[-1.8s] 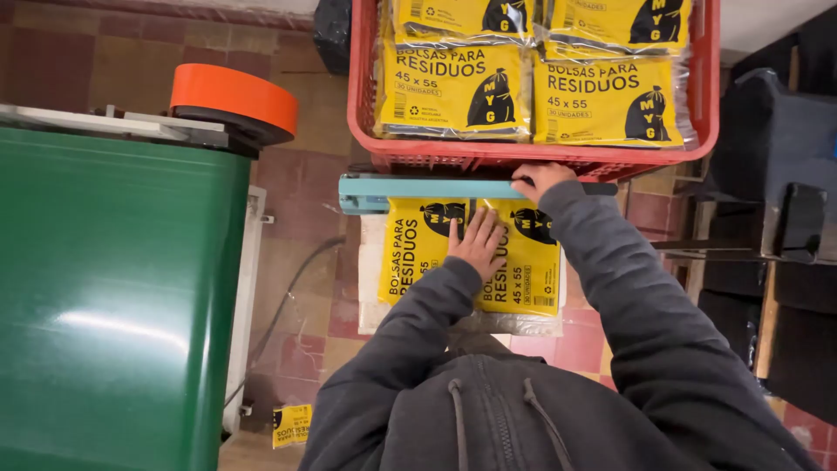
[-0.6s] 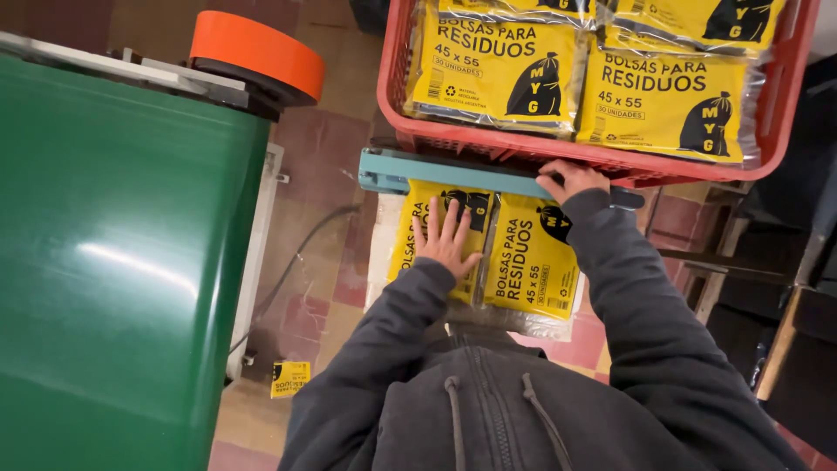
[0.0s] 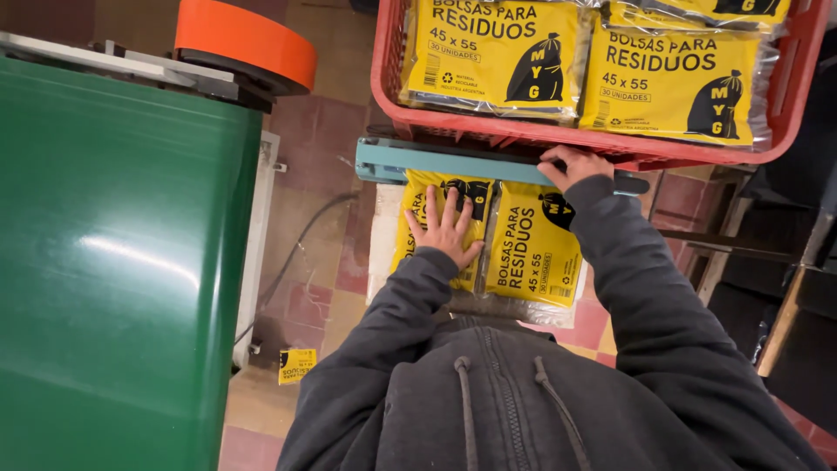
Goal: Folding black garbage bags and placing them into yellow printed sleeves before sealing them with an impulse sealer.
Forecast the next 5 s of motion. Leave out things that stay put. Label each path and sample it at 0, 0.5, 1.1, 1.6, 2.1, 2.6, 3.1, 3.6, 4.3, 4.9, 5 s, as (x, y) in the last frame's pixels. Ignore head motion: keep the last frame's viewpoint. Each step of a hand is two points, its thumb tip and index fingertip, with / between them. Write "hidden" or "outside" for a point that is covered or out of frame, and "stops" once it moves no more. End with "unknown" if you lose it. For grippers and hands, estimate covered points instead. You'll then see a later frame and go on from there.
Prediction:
teal impulse sealer arm: (501, 170) (495, 173) (491, 164) (373, 112) stops
yellow garbage bag pack: (439, 230) (433, 231) (429, 225) (467, 211) (450, 218) (485, 264) (633, 94) hidden hidden hidden hidden
yellow garbage bag pack: (535, 245) (535, 245) (530, 244) (564, 238) (560, 268) (559, 357) (670, 67) (665, 72) hidden hidden hidden
left hand: (481, 245)/(468, 200) (477, 244)/(461, 202) (549, 280)/(549, 233) (454, 205)/(430, 189) (436, 214)/(428, 198) (492, 282)/(492, 239) (377, 296)/(357, 268) (310, 360)/(290, 377) outside (85, 345)/(23, 344) (98, 341)/(32, 333)
right hand: (540, 165)/(545, 157) (532, 170)/(538, 163) (527, 161)/(535, 156) (584, 221)/(612, 219) (581, 250)/(576, 235) (530, 288)/(564, 210) (696, 53)/(716, 12) (615, 87)/(602, 69) (192, 305)/(217, 294) (102, 130)/(121, 60) (98, 133)/(111, 69)

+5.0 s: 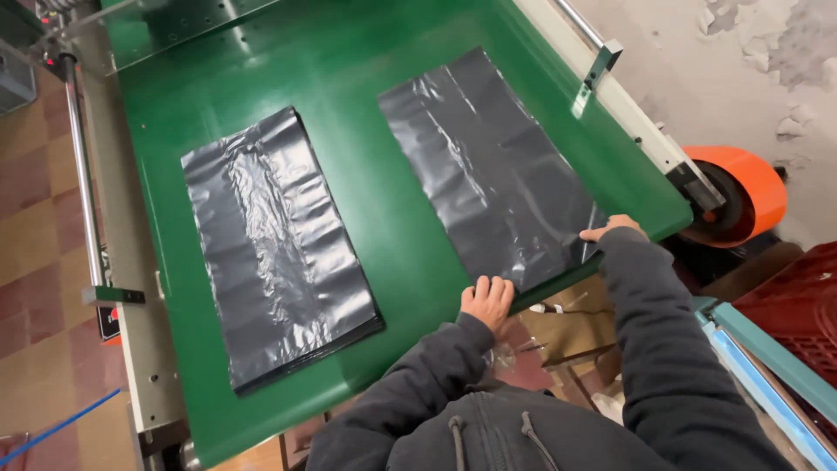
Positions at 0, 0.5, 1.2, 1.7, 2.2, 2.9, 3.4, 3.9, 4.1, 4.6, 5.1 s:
stack of black garbage bags: (490, 170) (522, 169) (506, 179) (524, 181) (527, 188) (521, 209) (524, 230) (503, 240) stops
stack of black garbage bags: (280, 249) (280, 249) (280, 249) (280, 249) (280, 249) (280, 249) (280, 249) (151, 273) (174, 276) (185, 290) (267, 218)
left hand: (507, 312)/(508, 281) (497, 289)/(497, 281) (443, 201)/(436, 198) (431, 200)/(423, 199) (487, 190)/(479, 176) (471, 277)/(465, 268) (484, 227)/(474, 229) (388, 315)/(346, 287) (368, 357)/(326, 317) (296, 378)/(292, 364) (276, 271)/(265, 271)
right hand: (583, 235)/(614, 220) (623, 215)/(615, 202) (515, 112)/(521, 80) (585, 173)/(576, 158) (565, 229)/(564, 210) (521, 264)/(524, 233) (560, 247)/(556, 247) (444, 294)/(456, 279) (384, 291)/(388, 296) (449, 296)/(466, 307) (350, 156)/(345, 127)

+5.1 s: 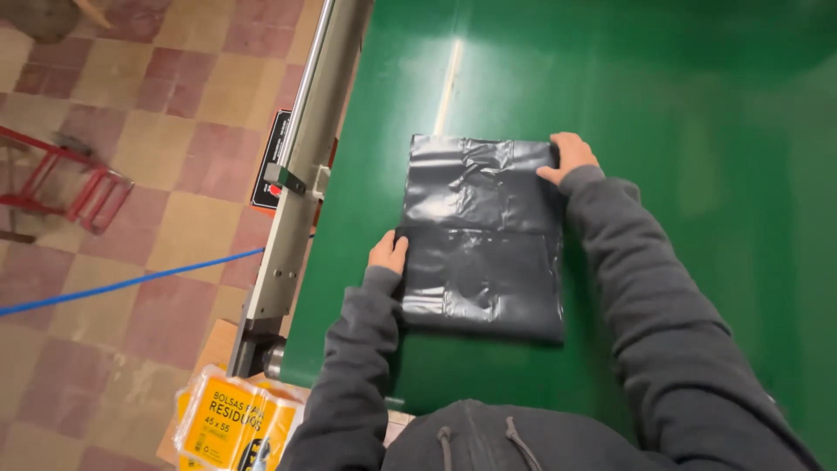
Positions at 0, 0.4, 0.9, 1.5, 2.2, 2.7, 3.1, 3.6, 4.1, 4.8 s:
stack of black garbage bags: (483, 238) (481, 243) (478, 277) (476, 275) (512, 306) (509, 300) (537, 282) (541, 318) (542, 358) (474, 358)
yellow printed sleeve: (238, 424) (238, 424) (238, 424) (238, 424) (238, 424) (238, 424) (223, 392) (246, 369) (448, 254) (439, 263)
left hand: (405, 237)/(394, 229) (407, 236)/(397, 238) (386, 225)/(379, 218) (417, 328)/(417, 304) (465, 296)/(444, 274) (335, 391)/(333, 385) (283, 412)/(275, 413) (297, 370)/(297, 363) (464, 312)/(457, 293) (479, 315)/(479, 297)
right hand: (539, 168)/(552, 137) (537, 170)/(543, 156) (520, 333)/(524, 309) (494, 296)/(520, 255) (527, 348)/(518, 340) (506, 311)/(513, 301) (528, 295)/(534, 291) (552, 326)/(546, 304) (573, 370)/(565, 342) (485, 361)/(486, 334)

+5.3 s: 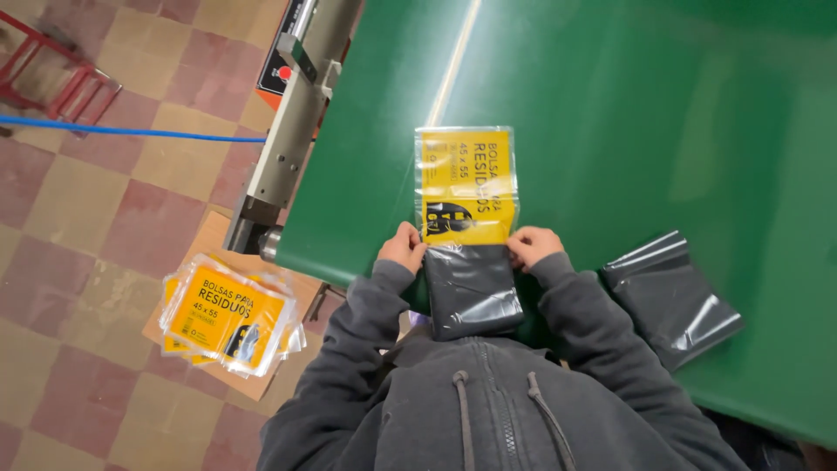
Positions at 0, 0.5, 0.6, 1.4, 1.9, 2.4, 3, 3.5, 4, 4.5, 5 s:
stack of black garbage bags: (672, 300) (672, 300) (672, 300) (672, 300) (652, 296) (678, 325) (598, 288) (581, 293) (570, 295) (548, 351) hidden
stack of black garbage bags: (472, 288) (477, 318) (463, 259) hidden hidden hidden hidden hidden hidden hidden hidden
yellow printed sleeve: (466, 187) (463, 263) (440, 238) (463, 210) stops
yellow printed sleeve: (228, 314) (228, 314) (228, 314) (238, 291) (288, 224) (590, 189) (572, 175) (558, 179) (564, 205) (550, 282) (541, 209)
left hand: (425, 243)/(414, 242) (421, 307)/(411, 304) (398, 268)/(389, 267) (285, 309)/(280, 308) (339, 240)/(343, 237) (598, 243)/(596, 237) (592, 238)/(596, 217) (591, 238)/(591, 236) (508, 249)/(499, 242) (489, 323)/(488, 318) (442, 226)/(435, 217)
right hand: (511, 240)/(511, 246) (535, 295)/(536, 306) (523, 244)/(525, 255) unknown

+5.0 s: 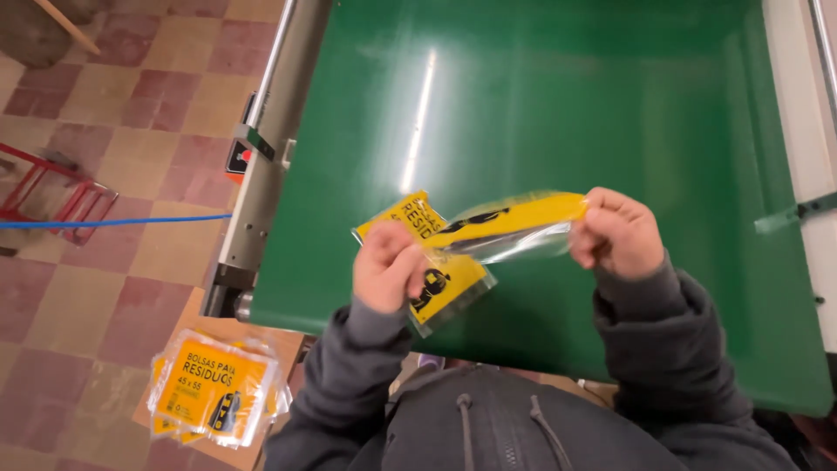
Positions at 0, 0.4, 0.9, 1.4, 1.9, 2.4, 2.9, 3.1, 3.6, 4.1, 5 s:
yellow printed sleeve: (429, 268) hidden hidden hidden hidden outside outside outside outside outside outside
yellow printed sleeve: (504, 225) (405, 231) (391, 216) (396, 209) (539, 390) outside outside outside outside outside outside
left hand: (420, 254)/(413, 246) (384, 257)/(382, 253) (430, 226)/(391, 179) (424, 233)/(401, 182) (527, 410)/(550, 396) outside outside outside/(605, 466) (614, 464)/(604, 456) outside/(619, 465) outside
right hand: (587, 212)/(586, 222) (474, 248)/(478, 251) (462, 242)/(468, 242) (443, 228)/(448, 226) (561, 421)/(577, 407) outside outside outside outside outside outside

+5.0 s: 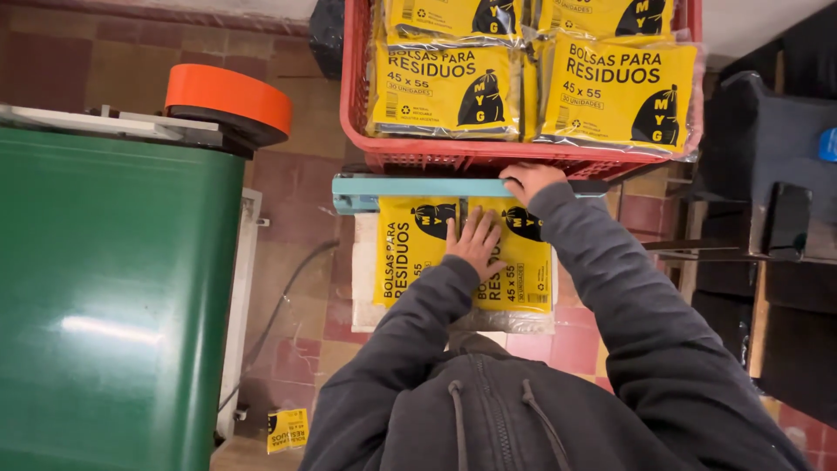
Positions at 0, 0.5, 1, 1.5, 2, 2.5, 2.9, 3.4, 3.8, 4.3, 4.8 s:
teal impulse sealer arm: (471, 187) (475, 180) (471, 178) (471, 178) (468, 178) (482, 178) (469, 206) stops
yellow printed sleeve: (513, 255) (514, 245) (514, 245) (514, 245) (514, 245) (514, 245) (529, 246) (525, 295) (442, 296) (486, 29) (470, 26)
yellow printed sleeve: (417, 251) (426, 245) (424, 243) (424, 245) (419, 245) (431, 237) (448, 247) (434, 265) (394, 283) hidden hidden
left hand: (505, 265)/(497, 224) (472, 297)/(457, 252) (466, 286)/(450, 254) (469, 252)/(448, 210) (466, 255)/(443, 211) (438, 234)/(398, 203) (431, 232)/(413, 225) (414, 252)/(404, 240) (413, 296)/(389, 259) (474, 63)/(468, 15) (464, 71)/(455, 25)
right hand: (504, 181)/(503, 174) (508, 176)/(512, 166) (505, 176)/(509, 167) (507, 176)/(510, 168) (503, 178)/(505, 170) (519, 168)/(520, 160) (553, 231)/(575, 224) (545, 285)/(542, 265) (461, 304)/(498, 253) (517, 44)/(533, 8) (482, 53)/(514, 27)

